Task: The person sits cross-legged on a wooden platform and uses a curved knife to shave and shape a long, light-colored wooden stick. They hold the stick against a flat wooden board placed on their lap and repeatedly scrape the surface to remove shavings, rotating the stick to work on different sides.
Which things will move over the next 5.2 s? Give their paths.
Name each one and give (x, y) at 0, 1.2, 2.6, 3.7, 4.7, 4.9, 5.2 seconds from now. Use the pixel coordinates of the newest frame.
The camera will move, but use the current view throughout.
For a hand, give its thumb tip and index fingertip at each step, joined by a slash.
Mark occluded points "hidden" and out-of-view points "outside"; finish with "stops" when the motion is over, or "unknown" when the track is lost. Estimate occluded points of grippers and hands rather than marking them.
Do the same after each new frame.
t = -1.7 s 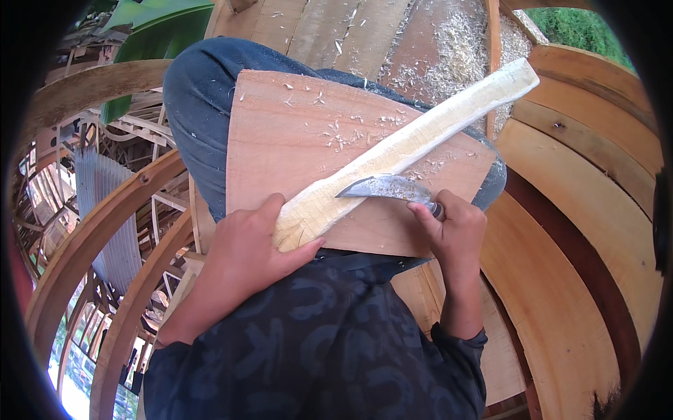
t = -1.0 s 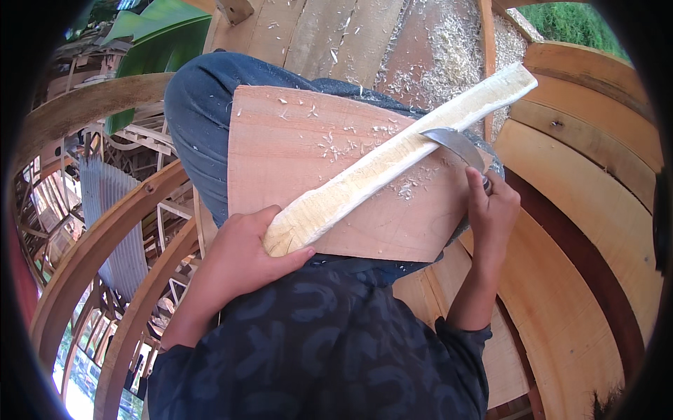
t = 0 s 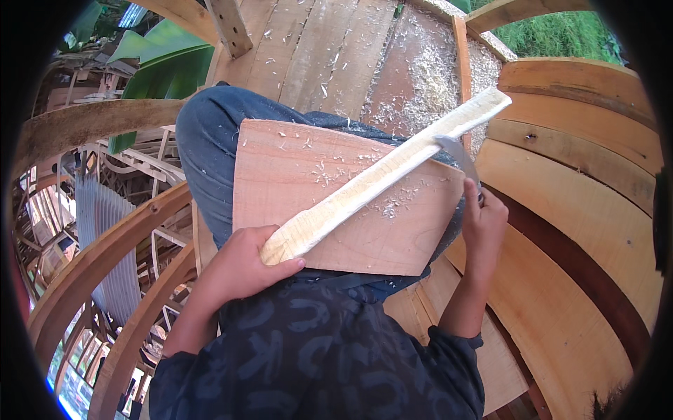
long pale wooden stick: (389, 170) (380, 166) (366, 179) (364, 180) (364, 172) (364, 172) (374, 166)
curved metal knife: (464, 160) (367, 209) (455, 145) (441, 146) (400, 166) (401, 166) (349, 211)
left hand: (300, 264)/(288, 244) (291, 259)/(277, 266) (275, 260)/(278, 293) (264, 255)/(292, 298) (261, 256)/(267, 281) stops
right hand: (453, 181)/(463, 204) (380, 222)/(410, 228) (445, 171)/(462, 196) (432, 174)/(454, 199) (408, 184)/(438, 204) (411, 182)/(441, 200) (371, 219)/(407, 224)

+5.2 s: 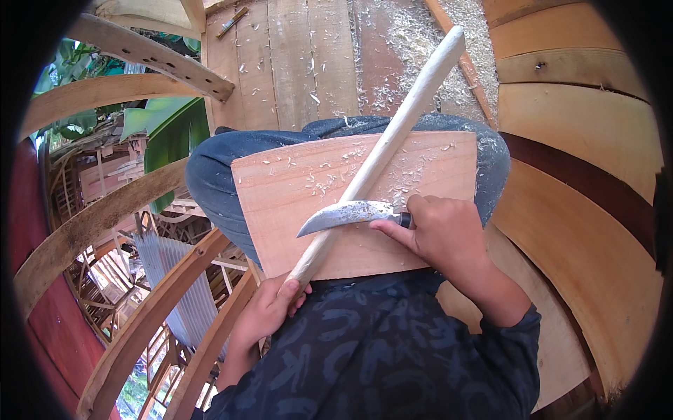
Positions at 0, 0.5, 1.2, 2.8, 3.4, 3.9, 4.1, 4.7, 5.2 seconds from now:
long pale wooden stick: (381, 156) (374, 158) (376, 154) (374, 154) (380, 161) (388, 164) (387, 168) (388, 173) (385, 174)
curved metal knife: (360, 212) (417, 113) (417, 108) (433, 108) (505, 79) (394, 199) (425, 168) (410, 198) (498, 134)
left hand: (293, 276)/(307, 294) (295, 277)/(307, 294) (301, 281)/(306, 293) (298, 284)/(292, 285) (303, 283)/(289, 277) (315, 271)/(282, 255) (319, 270)/(288, 256) (327, 279)/(300, 259) (327, 281)/(300, 262)
right hand: (382, 215)/(428, 209) (431, 142)/(466, 163) (431, 141)/(469, 156) (446, 128)/(476, 146) (491, 102)/(504, 136) (407, 216)/(438, 222) (435, 187)/(464, 200) (418, 213)/(457, 219) (490, 162)/(508, 189)

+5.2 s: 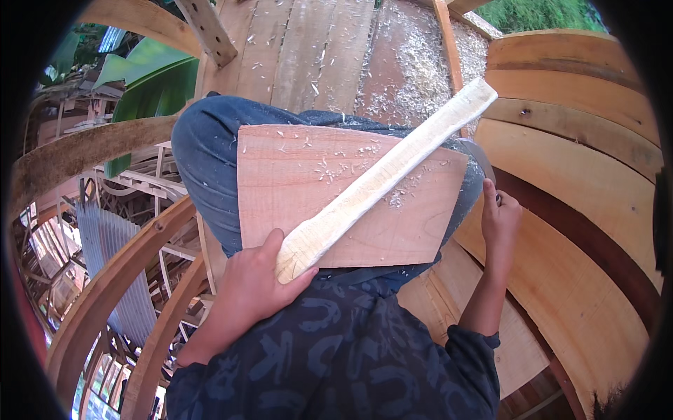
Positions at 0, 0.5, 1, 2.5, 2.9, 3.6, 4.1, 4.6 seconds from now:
long pale wooden stick: (386, 173) (386, 170) (383, 176) (385, 170) (379, 160) (374, 151) (374, 147) (368, 161)
curved metal knife: (482, 161) (409, 184) (387, 203) (426, 158) (409, 157) (466, 132) (434, 162) (450, 160)
left hand: (312, 270)/(282, 247) (314, 270)/(284, 248) (314, 275)/(284, 253) (307, 278)/(287, 251) (307, 274)/(287, 245) (304, 272)/(283, 243) (274, 256)/(246, 228) (271, 263)/(245, 232)
right hand: (471, 182)/(480, 208) (423, 192)/(447, 210) (398, 216)/(430, 226) (440, 175)/(458, 198) (413, 184)/(440, 197) (470, 149)/(473, 179) (438, 193)/(444, 201) (450, 187)/(454, 200)

